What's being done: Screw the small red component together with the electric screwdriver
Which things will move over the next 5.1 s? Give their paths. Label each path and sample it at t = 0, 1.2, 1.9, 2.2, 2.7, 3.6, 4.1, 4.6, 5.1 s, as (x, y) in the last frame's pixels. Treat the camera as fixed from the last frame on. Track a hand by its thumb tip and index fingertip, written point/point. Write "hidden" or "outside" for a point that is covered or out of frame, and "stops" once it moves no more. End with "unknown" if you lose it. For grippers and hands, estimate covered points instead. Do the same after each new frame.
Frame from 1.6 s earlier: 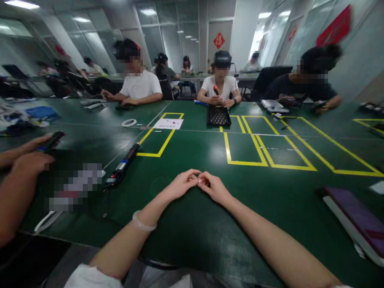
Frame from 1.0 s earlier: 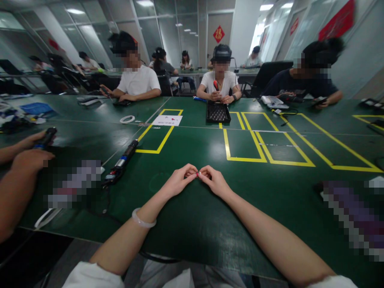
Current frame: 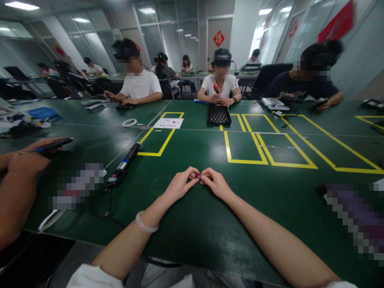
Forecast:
black and blue electric screwdriver: (123, 165) (123, 165) (123, 165) (127, 160) (129, 164) (196, 164) (196, 164) (196, 163) (156, 163)
left hand: (199, 180)/(200, 175) (188, 181)/(189, 178) (194, 183)/(196, 178) (138, 171)/(131, 160) (132, 179)/(127, 170) (196, 183)/(194, 169) (197, 183)/(195, 169) (198, 179)/(193, 165) (156, 177)/(150, 166)

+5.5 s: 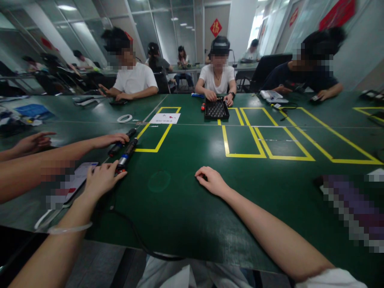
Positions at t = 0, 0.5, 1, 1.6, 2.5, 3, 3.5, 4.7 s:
black and blue electric screwdriver: (124, 158) (125, 157) (122, 161) (122, 161) (122, 161) (122, 161) (122, 160) (194, 160)
left hand: (125, 172)/(119, 164) (126, 165)/(121, 165) (196, 171)/(201, 166) (196, 172)/(198, 166) (196, 173)/(197, 170) (174, 162)/(176, 157) (123, 174)/(117, 168) (194, 179)/(192, 166)
right hand: (199, 178)/(196, 178) (198, 177)/(196, 179) (198, 177)/(196, 170) (199, 175)/(198, 169) (198, 175)/(198, 171) (198, 175)/(198, 172) stops

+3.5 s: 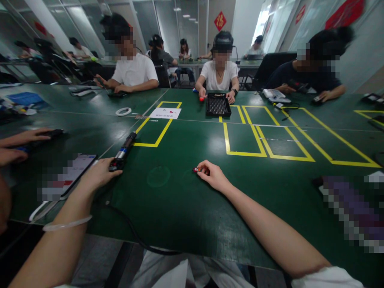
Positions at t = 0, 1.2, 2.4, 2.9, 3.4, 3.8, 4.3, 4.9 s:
black and blue electric screwdriver: (121, 154) (197, 156) (187, 157) (127, 157) (115, 157) (118, 157) stops
small red component: (196, 170) (197, 169) (181, 173) (123, 170) (149, 169) (171, 168) (198, 167) (198, 167)
left hand: (122, 168)/(116, 162) (195, 175)/(193, 162) (186, 174)/(182, 160) (130, 170)/(120, 161) (118, 170)/(109, 171) (143, 159)/(141, 158) (200, 169)/(203, 161) (196, 169)/(198, 162)

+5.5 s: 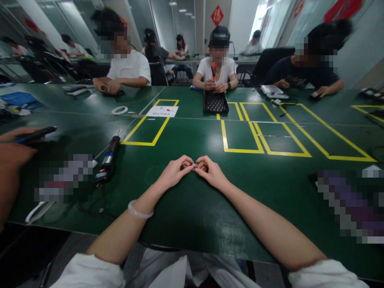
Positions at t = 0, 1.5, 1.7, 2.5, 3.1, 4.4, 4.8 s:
black and blue electric screwdriver: (108, 158) (112, 157) (127, 154) (195, 152) (194, 153) (190, 154) (138, 156)
small red component: (195, 166) (193, 167) (193, 167) (195, 166) (194, 167) (187, 168) (151, 168)
left hand: (194, 168)/(194, 165) (119, 172)/(112, 168) (135, 168)/(129, 162) (192, 172)/(192, 157) (195, 171)/(192, 156) (190, 169)/(187, 154) (138, 172)/(132, 159)

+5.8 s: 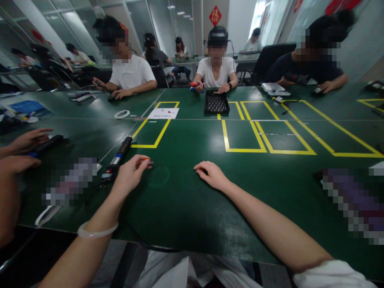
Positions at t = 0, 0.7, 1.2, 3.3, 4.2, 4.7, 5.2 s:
black and blue electric screwdriver: (118, 158) (118, 158) (118, 158) (148, 153) (195, 153) (194, 153) (191, 154)
small red component: (149, 166) (196, 166) (197, 165) (194, 169) (198, 165) (197, 166) (190, 168)
left hand: (148, 161)/(149, 160) (196, 166)/(198, 162) (195, 166)/(196, 164) (152, 171)/(144, 160) (196, 172)/(192, 160) (197, 171)/(192, 158) (193, 169)/(187, 158)
right hand: (198, 171)/(194, 171) (198, 170)/(197, 168) (198, 168)/(198, 167) (197, 172)/(196, 170) (200, 169)/(199, 166) (203, 170)/(198, 163) (197, 176)/(192, 166)

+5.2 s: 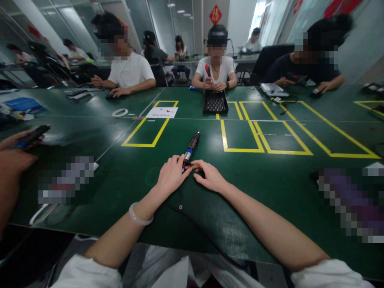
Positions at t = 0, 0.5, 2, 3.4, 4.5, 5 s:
black and blue electric screwdriver: (189, 154) (156, 156) (113, 158) stops
small red component: (188, 167) hidden hidden (194, 166) stops
left hand: (191, 168)/(186, 157) (156, 171)/(150, 160) (193, 163)/(197, 159) (193, 168)/(195, 164) (186, 160)/(189, 157) (129, 162)/(123, 152)
right hand: (196, 175)/(191, 165) (194, 177)/(191, 172) (197, 171)/(193, 160) (197, 168)/(196, 165) stops

